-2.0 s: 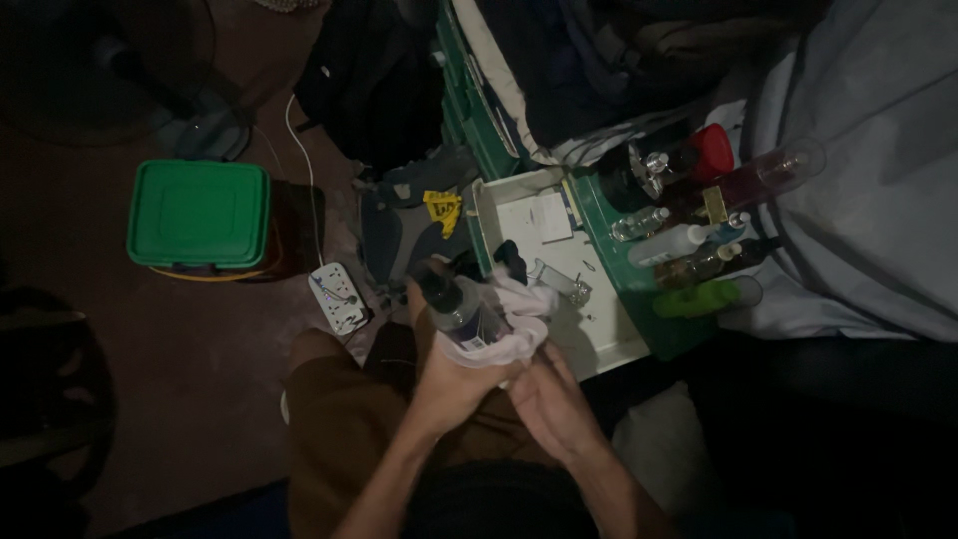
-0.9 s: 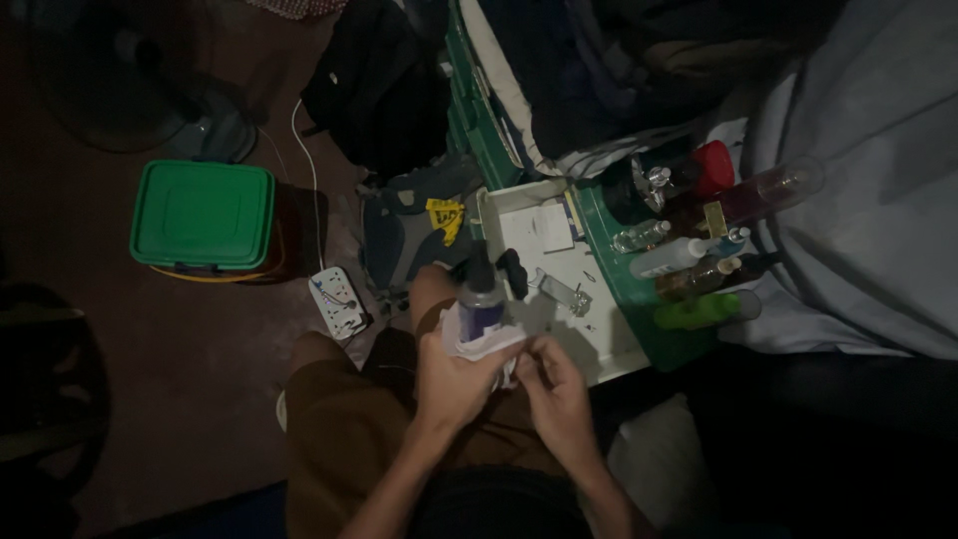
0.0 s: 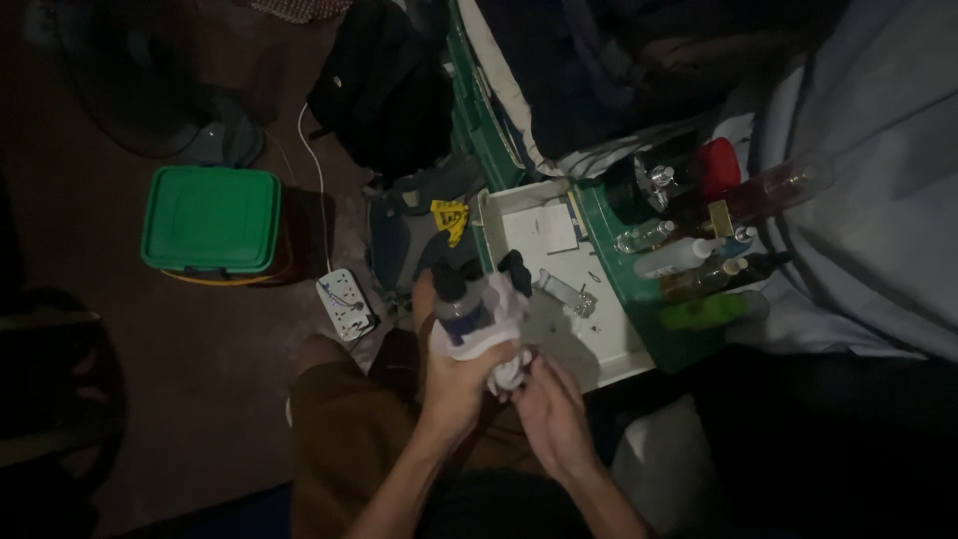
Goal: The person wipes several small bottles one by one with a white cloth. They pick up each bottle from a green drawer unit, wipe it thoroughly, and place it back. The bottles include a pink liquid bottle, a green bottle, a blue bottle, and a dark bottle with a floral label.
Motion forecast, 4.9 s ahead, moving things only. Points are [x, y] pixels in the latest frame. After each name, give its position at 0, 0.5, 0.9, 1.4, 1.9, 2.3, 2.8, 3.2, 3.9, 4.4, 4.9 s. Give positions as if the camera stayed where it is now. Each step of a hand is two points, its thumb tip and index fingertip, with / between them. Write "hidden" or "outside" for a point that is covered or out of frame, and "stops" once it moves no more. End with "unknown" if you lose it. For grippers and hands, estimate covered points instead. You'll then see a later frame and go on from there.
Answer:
purple floral spray bottle: [469, 322] [437, 321] [449, 319] [473, 317] [466, 325] [494, 353] [484, 355] [479, 358] [482, 358] [498, 377] [479, 371]
white cloth: [493, 332] [474, 305] [479, 294] [505, 310] [485, 307] [514, 334] [495, 334] [488, 339] [484, 322] [507, 349] [491, 335]
left hand: [514, 346]/[506, 319] [423, 327]/[482, 294] [442, 301]/[487, 284] [512, 334]/[508, 298] [500, 322]/[493, 290] [523, 359]/[523, 320] [530, 349]/[512, 319] [518, 352]/[496, 312] [511, 350]/[500, 313] [524, 388]/[515, 349] [508, 362]/[511, 357]
right hand: [538, 360]/[516, 347] [495, 386]/[516, 368] [503, 356]/[527, 318] [526, 357]/[535, 321] [500, 377]/[519, 336] [546, 356]/[503, 384] [542, 381]/[523, 346] [536, 370]/[503, 368] [554, 370]/[509, 365] [557, 370]/[518, 378] [554, 361]/[518, 375]

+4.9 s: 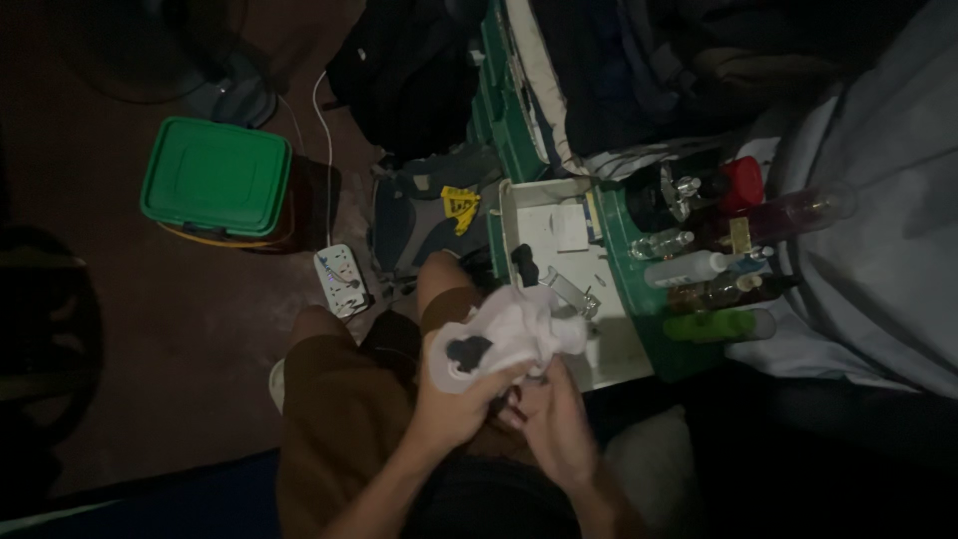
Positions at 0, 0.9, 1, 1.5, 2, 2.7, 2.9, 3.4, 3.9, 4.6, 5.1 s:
purple floral spray bottle: [488, 367] [495, 379] [483, 365] [496, 364] [490, 374] [487, 369] [491, 365] [498, 356] [515, 318] [537, 283] [373, 401]
white cloth: [509, 332] [478, 310] [477, 307] [461, 296] [464, 308] [460, 310] [461, 305] [472, 297] [474, 335] [485, 339] [516, 312]
left hand: [525, 362]/[526, 357] [456, 311]/[465, 280] [443, 293]/[448, 268] [433, 269]/[451, 261] [439, 276]/[453, 280] [409, 275]/[453, 269] [410, 272]/[453, 263] [421, 273]/[467, 261] [450, 292]/[487, 280] [468, 293]/[502, 314] [460, 319]/[492, 310]
right hand: [561, 365]/[524, 375] [520, 356]/[486, 376] [523, 359]/[498, 347] [524, 342]/[492, 381] [512, 357]/[482, 379] [514, 373]/[495, 374] [522, 367]/[504, 381] [534, 357]/[517, 382] [549, 324]/[530, 358] [565, 324]/[567, 320] [394, 422]/[409, 393]

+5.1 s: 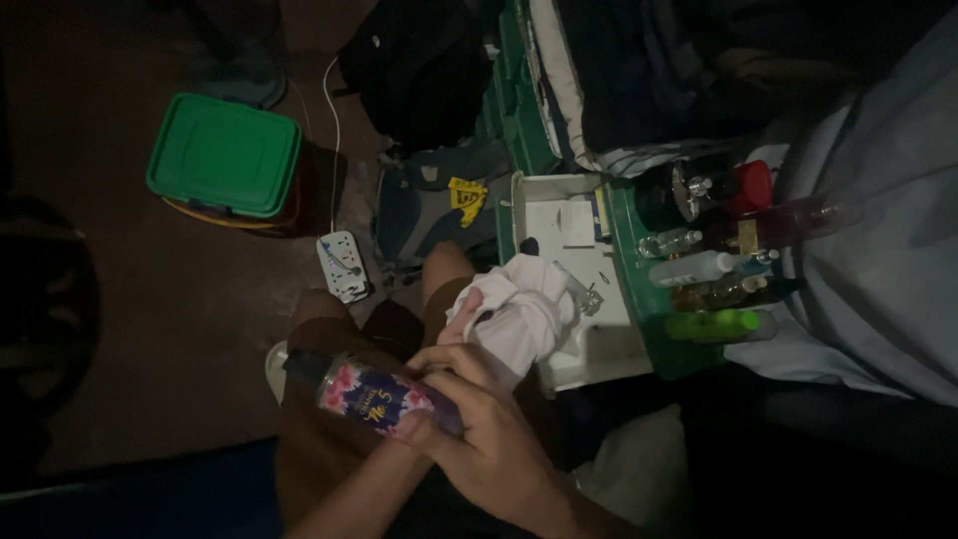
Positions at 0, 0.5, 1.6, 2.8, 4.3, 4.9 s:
purple floral spray bottle: [374, 398] [373, 358] [558, 364] [508, 353] [509, 361] [509, 371]
white cloth: [518, 311] [528, 313] [490, 311] [454, 285] [416, 305] [421, 307]
left hand: [461, 317]/[494, 308] [431, 341]/[469, 324] [458, 297]/[514, 288] [428, 293]/[450, 285] [455, 310]/[442, 261] [461, 312]/[444, 273]
right hand: [397, 421]/[410, 391] [377, 381]/[414, 352] [576, 395]/[587, 354] [506, 384]/[520, 333] [530, 386]/[511, 367] [539, 374]/[502, 381]

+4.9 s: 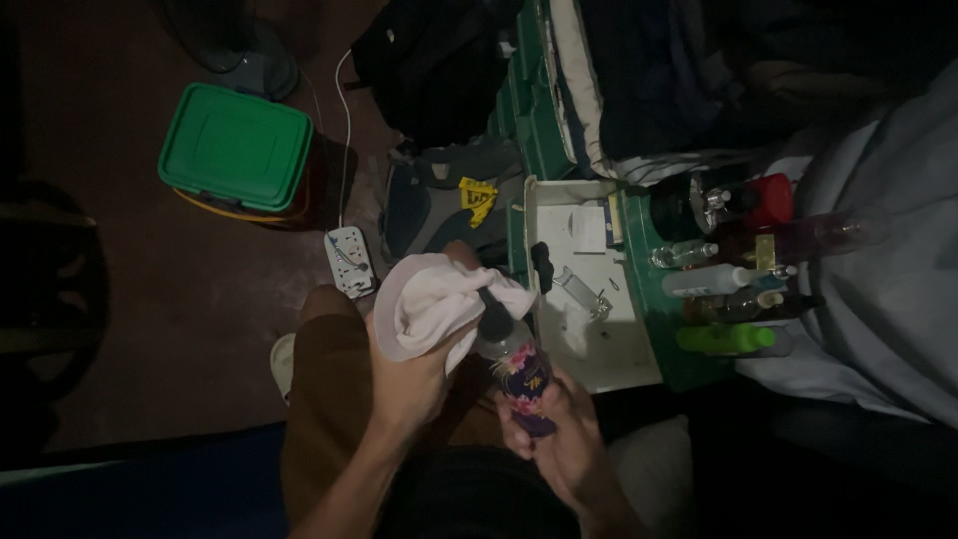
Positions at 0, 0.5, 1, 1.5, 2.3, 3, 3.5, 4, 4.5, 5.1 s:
purple floral spray bottle: [521, 374] [505, 394] [541, 407] [525, 405] [514, 368] [373, 264] [353, 290] [444, 284] [494, 263] [461, 252]
white cloth: [437, 305] [441, 308] [465, 315] [443, 342] [412, 334] [341, 254] [335, 277] [429, 277] [480, 260] [446, 240]
left hand: [477, 313]/[462, 272] [479, 324]/[468, 286] [481, 336]/[490, 326] [461, 357]/[453, 330] [440, 353]/[438, 337] [375, 301]/[383, 280] [339, 313]/[354, 315] [433, 307]/[448, 287] [482, 277]/[486, 267] [446, 263]/[463, 241]
right hand: [552, 380]/[513, 384] [530, 404]/[484, 386] [572, 374]/[543, 293] [546, 356]/[498, 317] [522, 349]/[530, 293] [371, 260]/[415, 224] [367, 286]/[410, 288] [467, 288]/[479, 276] [541, 284]/[546, 288] [504, 270]/[508, 265]

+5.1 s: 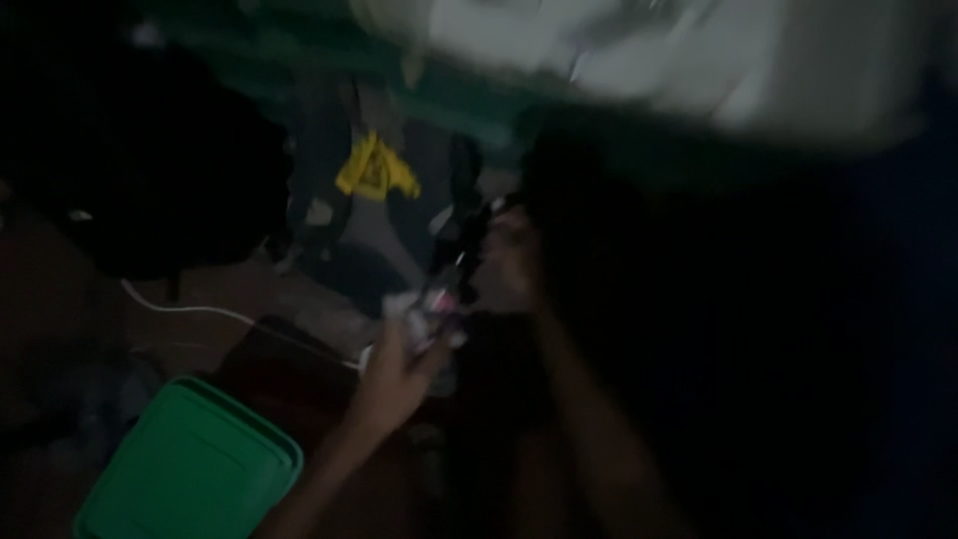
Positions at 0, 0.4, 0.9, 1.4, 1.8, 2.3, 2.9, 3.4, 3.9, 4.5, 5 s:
right hand: [494, 242]/[490, 232] outside unknown

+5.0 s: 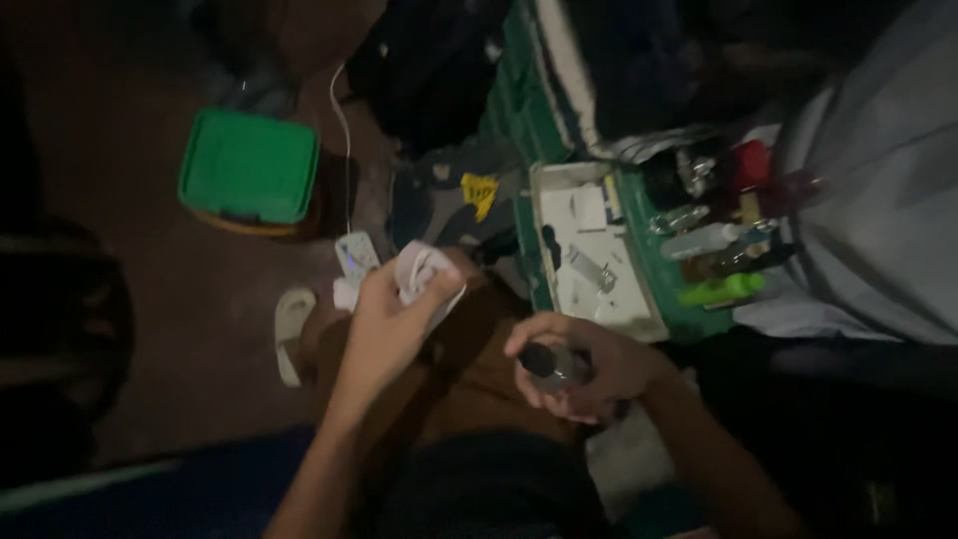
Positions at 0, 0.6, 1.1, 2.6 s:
purple floral spray bottle: [563, 370] [532, 424] [572, 383] [830, 333]
white cloth: [424, 277] [439, 283] [501, 331] [556, 389]
left hand: [457, 271]/[457, 278] [464, 286]/[463, 289] [478, 337]/[495, 316] [590, 388]/[596, 389]
right hand: [558, 411]/[508, 346] [559, 472]/[482, 451] [547, 398]/[547, 258] [815, 317]/[837, 317]

